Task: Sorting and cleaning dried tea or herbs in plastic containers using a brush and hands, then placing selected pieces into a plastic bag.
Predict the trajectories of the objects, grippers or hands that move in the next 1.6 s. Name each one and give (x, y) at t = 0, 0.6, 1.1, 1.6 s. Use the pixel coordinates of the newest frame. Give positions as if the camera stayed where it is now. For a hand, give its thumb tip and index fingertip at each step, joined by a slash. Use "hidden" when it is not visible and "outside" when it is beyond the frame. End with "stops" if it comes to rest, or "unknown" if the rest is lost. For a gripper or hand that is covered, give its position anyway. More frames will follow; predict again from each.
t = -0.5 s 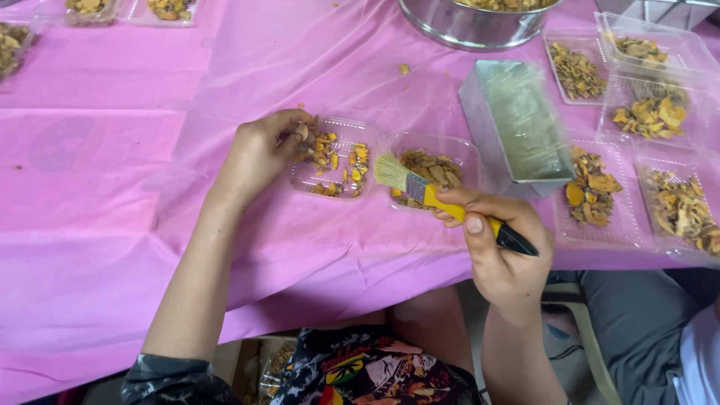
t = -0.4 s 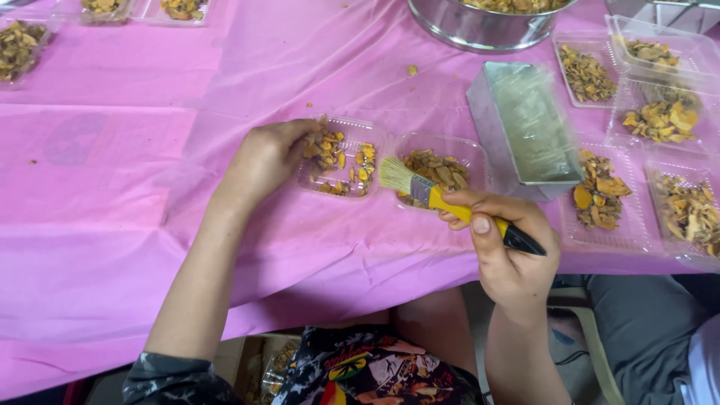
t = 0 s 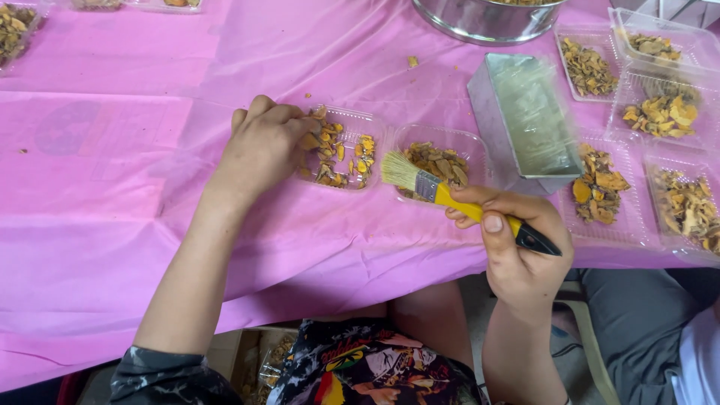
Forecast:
yellow brush with black handle tip: (466, 205) (482, 212) (485, 215) (481, 220)
left hand: (305, 147)/(312, 130) (311, 160)/(309, 159) (351, 183)/(332, 167) (333, 173)/(331, 165)
right hand: (494, 215)/(491, 208) (513, 220)/(511, 216) stops

